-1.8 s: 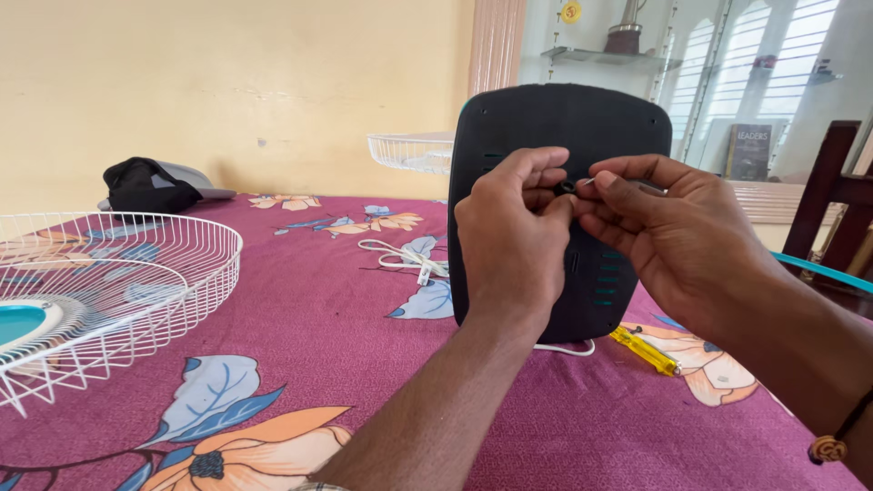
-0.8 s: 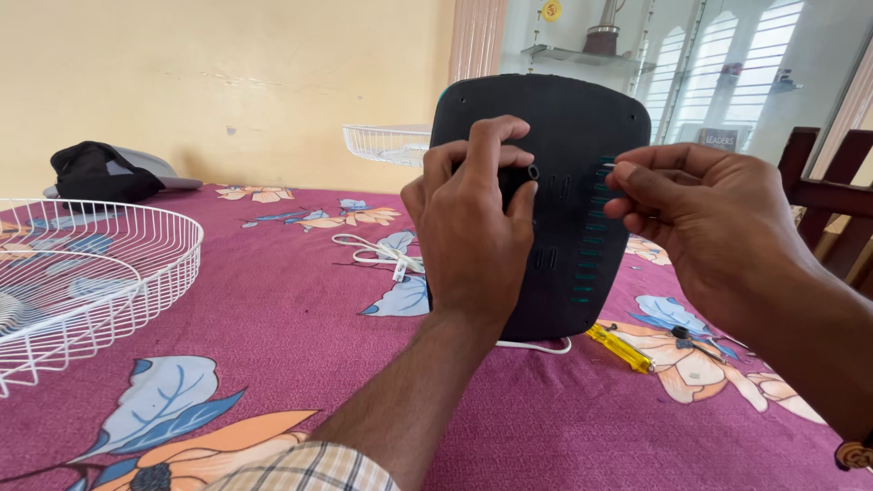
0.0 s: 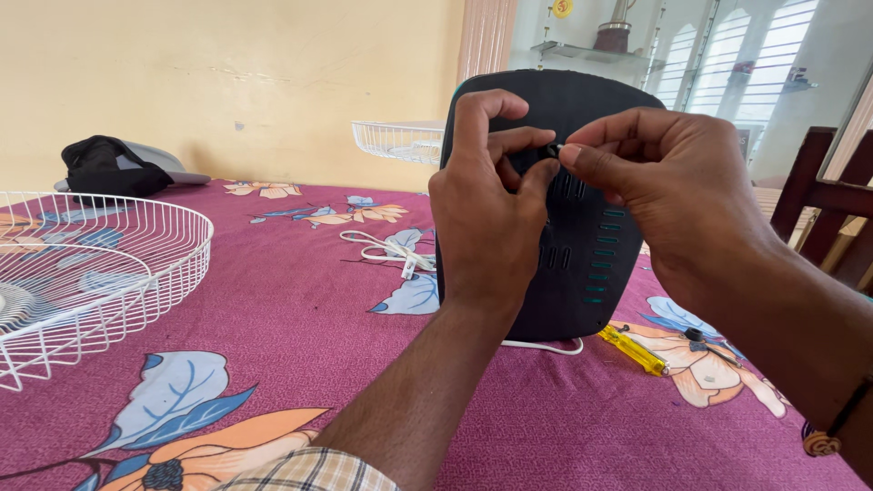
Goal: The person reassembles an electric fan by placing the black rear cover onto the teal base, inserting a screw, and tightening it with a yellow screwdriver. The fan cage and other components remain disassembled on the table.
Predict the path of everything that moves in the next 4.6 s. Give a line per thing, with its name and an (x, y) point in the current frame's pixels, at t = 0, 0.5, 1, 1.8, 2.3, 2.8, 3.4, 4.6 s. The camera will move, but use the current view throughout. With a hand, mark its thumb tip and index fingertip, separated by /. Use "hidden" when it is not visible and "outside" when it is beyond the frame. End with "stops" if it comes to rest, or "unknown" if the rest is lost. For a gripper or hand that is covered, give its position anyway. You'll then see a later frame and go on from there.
black rubber foot: (550, 150) (548, 156) (555, 158) (562, 156) (603, 147) (641, 139) (635, 142) (616, 141)
small silver screw: (561, 147) hidden hidden (567, 156) (597, 146) (627, 136) hidden hidden
left hand: (549, 161)/(518, 112) (547, 162)/(532, 143) (553, 160)/(534, 154) (558, 159)/(533, 168) (565, 158)/(558, 172) (603, 132)/(607, 121) (617, 140)/(622, 152) (604, 131)/(606, 149)
right hand: (569, 156)/(575, 151) (564, 162)/(564, 156) (575, 159)/(577, 159) (586, 151)/(572, 159) (585, 146)/(571, 168) (652, 147)/(627, 154) (656, 143)/(638, 154) (637, 136)/(594, 137)

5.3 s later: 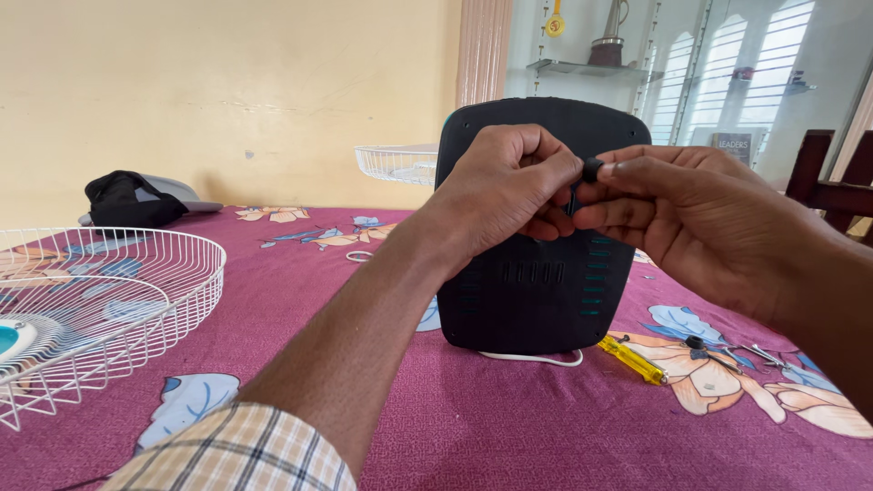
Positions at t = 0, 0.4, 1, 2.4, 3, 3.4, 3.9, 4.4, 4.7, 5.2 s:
black rubber foot: (591, 169) (606, 148) (579, 153) (461, 125) (465, 124) stops
small silver screw: hidden (593, 145) (570, 149) hidden hidden hidden (470, 127) stops
yellow screwdriver: (629, 357) (629, 357) (629, 357) (629, 357) (629, 357) (629, 357) (629, 357) (629, 357) (618, 349) (654, 331)
left hand: (578, 160)/(574, 177) (473, 104)/(451, 89) (486, 155)/(445, 82) (494, 161)/(466, 101) (480, 141)/(473, 102) (481, 139)/(473, 102) (493, 161)/(438, 101) (509, 208)/(450, 183) (511, 218)/(455, 196) (508, 218)/(458, 207)
right hand: (613, 164)/(592, 175) (625, 149)/(613, 162) (587, 156)/(578, 160) (465, 124)/(502, 114) (471, 119)/(485, 136) (471, 126)/(480, 136) (592, 192)/(595, 192) (652, 317)/(657, 327) (626, 354)/(625, 346) (669, 333)/(666, 335)

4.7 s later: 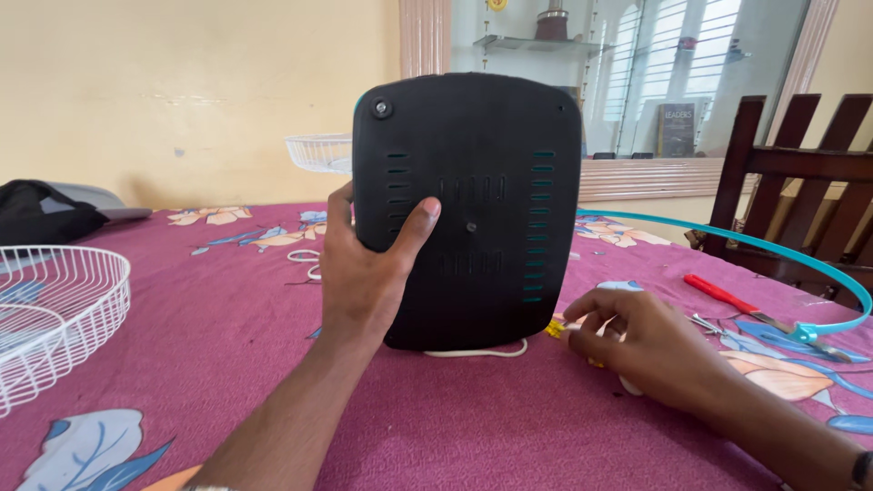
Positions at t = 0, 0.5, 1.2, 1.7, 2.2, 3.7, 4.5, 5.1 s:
yellow screwdriver: (562, 331) (598, 309) (628, 228) (552, 171) (473, 138) (456, 127) (450, 142) (504, 115)
left hand: (432, 206)/(377, 184) (429, 206)/(382, 196) (402, 145)/(325, 112) (423, 136)/(352, 60) (438, 137)/(413, 81) (449, 144)/(424, 95) (439, 144)/(416, 94) (443, 140)/(418, 101)
right hand: (567, 336)/(569, 327) (609, 312)/(609, 312) (631, 252)/(630, 225) (554, 185)/(546, 156) (472, 143)/(462, 111) (444, 137)/(447, 113) (494, 150)/(483, 140) (497, 136)/(492, 104)

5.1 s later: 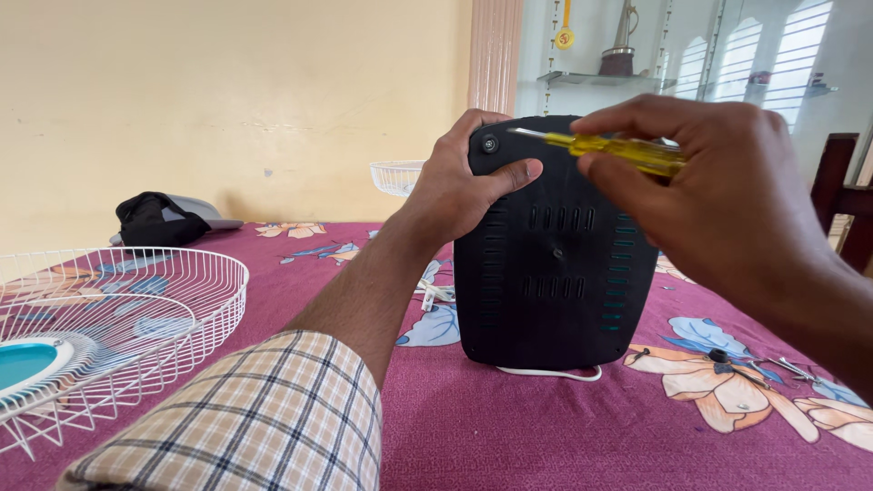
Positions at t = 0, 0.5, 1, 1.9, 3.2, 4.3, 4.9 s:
yellow screwdriver: (608, 149) (577, 154) (567, 154) (560, 149) (617, 142) (566, 155) (565, 156)
left hand: (541, 169)/(517, 134) (539, 170)/(517, 134) (543, 171)/(517, 132) (541, 169)/(514, 131) (525, 147)/(511, 139) (520, 147)/(512, 132) (517, 149)/(512, 130)
right hand: (601, 167)/(596, 138) (572, 168)/(557, 135) (562, 167)/(547, 136) (547, 147)/(552, 144) (614, 150)/(615, 135) (568, 174)/(555, 138) (565, 174)/(548, 138)

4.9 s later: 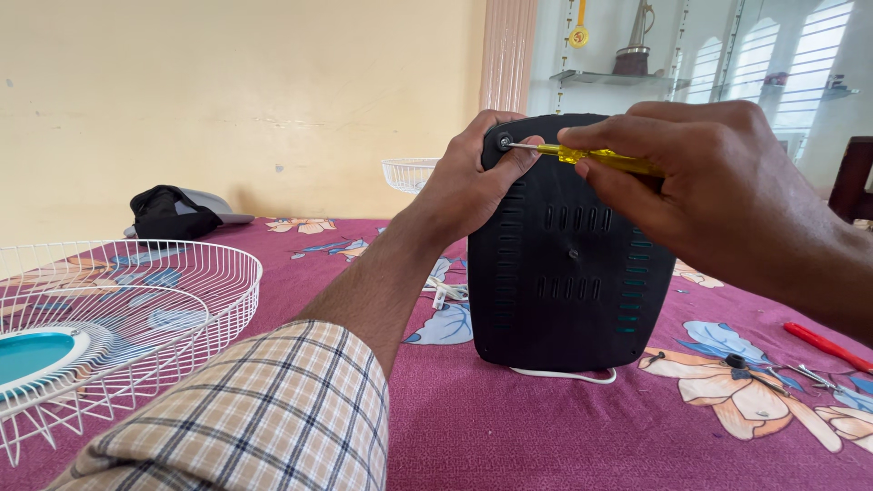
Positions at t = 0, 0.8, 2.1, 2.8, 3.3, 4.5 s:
right hand: (586, 175)/(569, 138) (575, 150)/(575, 147) (596, 171)/(585, 137) (593, 164)/(587, 138) (577, 150)/(583, 142) (617, 165)/(572, 180)

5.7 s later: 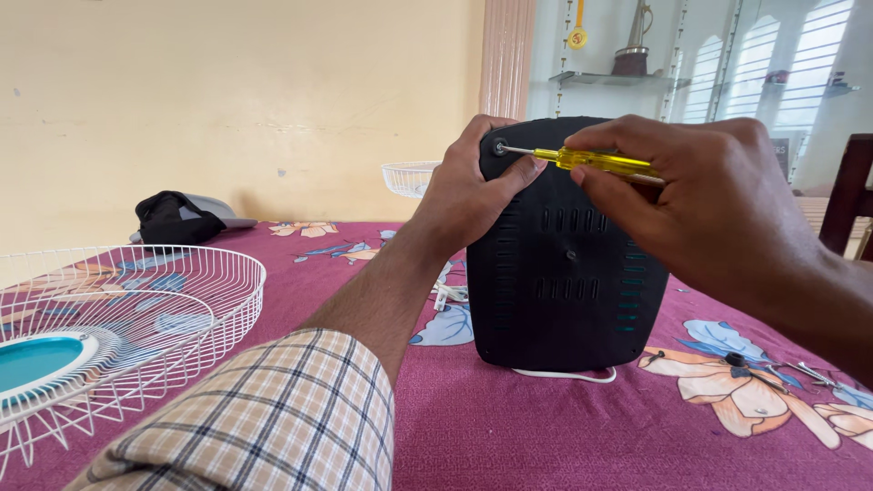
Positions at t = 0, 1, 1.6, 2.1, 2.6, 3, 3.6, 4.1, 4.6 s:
yellow screwdriver: (587, 161) (580, 148) (566, 166) (570, 183) (613, 157) (614, 134) (582, 152) (578, 153) (575, 160)
right hand: (587, 175)/(578, 141) (579, 159)/(580, 139) (581, 155)/(575, 189) (619, 187)/(583, 195) (625, 163)/(611, 149) (622, 157)/(599, 118) (602, 170)/(569, 140) (596, 167)/(565, 140) (572, 177)/(555, 150)

